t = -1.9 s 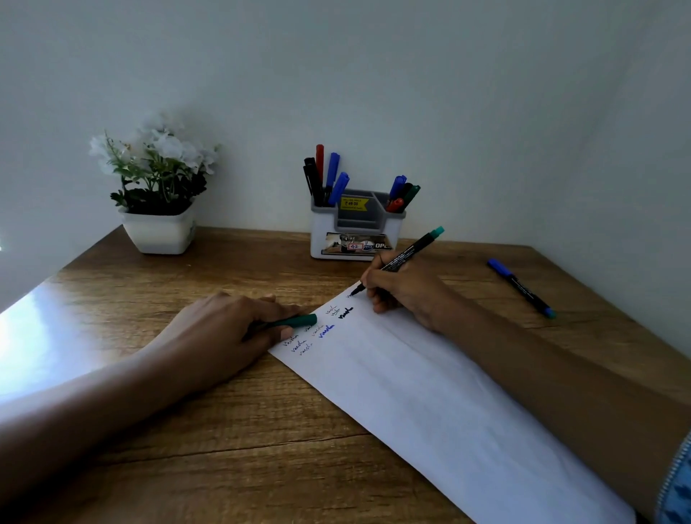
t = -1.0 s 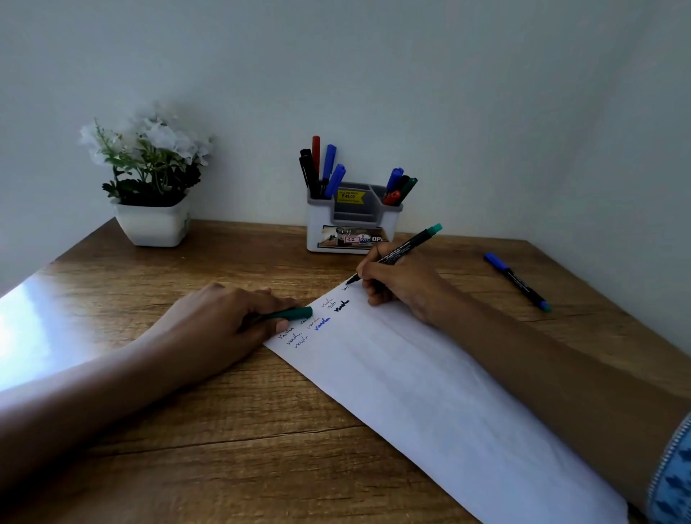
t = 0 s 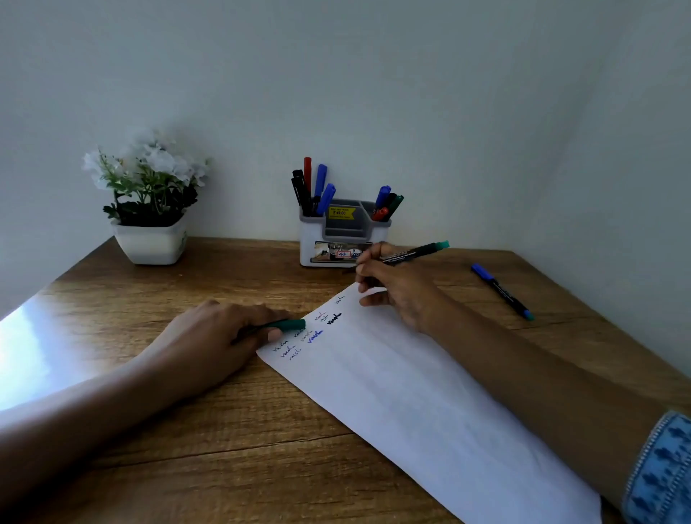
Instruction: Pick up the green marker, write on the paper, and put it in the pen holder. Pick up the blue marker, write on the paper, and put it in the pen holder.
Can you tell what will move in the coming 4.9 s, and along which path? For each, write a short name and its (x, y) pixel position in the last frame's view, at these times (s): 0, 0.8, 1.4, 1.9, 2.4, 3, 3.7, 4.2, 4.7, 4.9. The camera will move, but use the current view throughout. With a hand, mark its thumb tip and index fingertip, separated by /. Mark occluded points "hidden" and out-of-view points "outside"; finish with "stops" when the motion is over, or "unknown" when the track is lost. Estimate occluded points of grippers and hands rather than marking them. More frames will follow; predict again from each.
green marker: (399, 258) (367, 228) (327, 262) (441, 131) (394, 157) (371, 202) stops
blue marker: (502, 292) (502, 292) (502, 292) (502, 292) (502, 292) (502, 292) (502, 292) (467, 280) (330, 306) (326, 308)
green marker cap: (285, 324) (271, 276) (267, 289) (396, 179) hidden hidden (376, 196) stops
blue marker cap: (483, 273) (483, 273) (483, 273) (483, 273) (483, 273) (483, 273) (483, 273) (426, 267) (296, 311) (293, 309)
left hand: (282, 326)/(299, 300) (264, 280)/(278, 287) (261, 293)/(272, 309) (277, 298)/(281, 270) (287, 323)/(281, 275) (289, 325)/(279, 270) (289, 326)/(279, 273) (296, 323)/(286, 269) (300, 313)/(311, 322) (296, 308)/(304, 325)
right hand: (354, 266)/(356, 263) (328, 232)/(326, 242) (286, 272)/(290, 274) (420, 131)/(406, 151) (401, 147)/(412, 155) (362, 200)/(372, 193) (496, 261)/(504, 260) (451, 277)/(456, 281) (312, 303)/(316, 297) (310, 307)/(317, 307)

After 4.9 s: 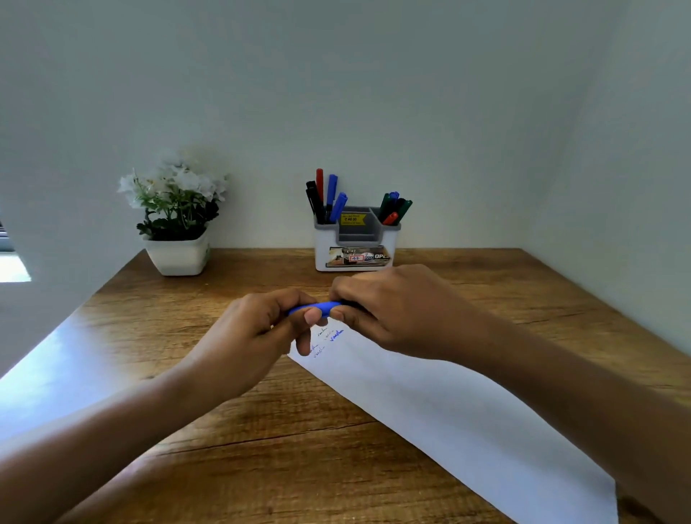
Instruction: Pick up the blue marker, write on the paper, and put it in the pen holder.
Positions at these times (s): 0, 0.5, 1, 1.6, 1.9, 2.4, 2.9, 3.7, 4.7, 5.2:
blue marker: (348, 306) (391, 253) (405, 253) (402, 272) (402, 271) (403, 270) (403, 270) (405, 268) (393, 251) (375, 244)
blue marker cap: (316, 309) (302, 288) (294, 309) (299, 324) (299, 324) (301, 324) (302, 326) (302, 327) (304, 318) (295, 284)
left hand: (319, 308)/(327, 323) (299, 290)/(308, 305) (296, 312)/(300, 314) (302, 328)/(302, 320) (304, 329)/(303, 322) (304, 330)/(303, 326) (307, 331)/(304, 328) (307, 334)/(305, 327) (304, 324)/(301, 324) (289, 294)/(293, 303)
right hand: (332, 307)/(337, 307) (387, 255)/(370, 246) (368, 253)/(370, 267) (371, 288)/(380, 289) (371, 289)/(381, 288) (373, 286)/(382, 286) (373, 284)/(380, 286) (377, 282)/(381, 285) (350, 264)/(352, 262) (346, 246)/(330, 253)

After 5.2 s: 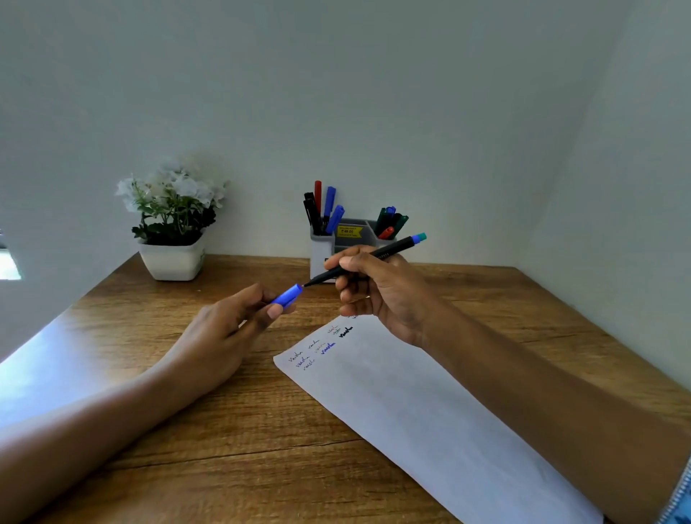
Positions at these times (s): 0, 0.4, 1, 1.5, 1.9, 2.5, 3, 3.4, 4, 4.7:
blue marker: (368, 259) (351, 268) (337, 274) (402, 169) (380, 180) (348, 214) (370, 214) stops
blue marker cap: (287, 296) (289, 302) (286, 305) (426, 206) (408, 206) (387, 207) (374, 208) stops
left hand: (280, 305)/(284, 314) (283, 310)/(289, 316) (295, 308)/(295, 313) (310, 341)/(298, 295) (311, 341)/(300, 296) (311, 342)/(298, 297) (309, 342)/(297, 302) (305, 343)/(307, 314) (316, 368)/(307, 311) (304, 338)/(274, 309)
right hand: (340, 259)/(323, 266) (320, 273)/(324, 277) (295, 289)/(288, 293) (397, 167)/(401, 189) (392, 169)/(391, 170) (349, 216)/(352, 205) (406, 196)/(406, 199) (379, 360)/(381, 338) (380, 363)/(374, 330) (372, 377)/(387, 355)

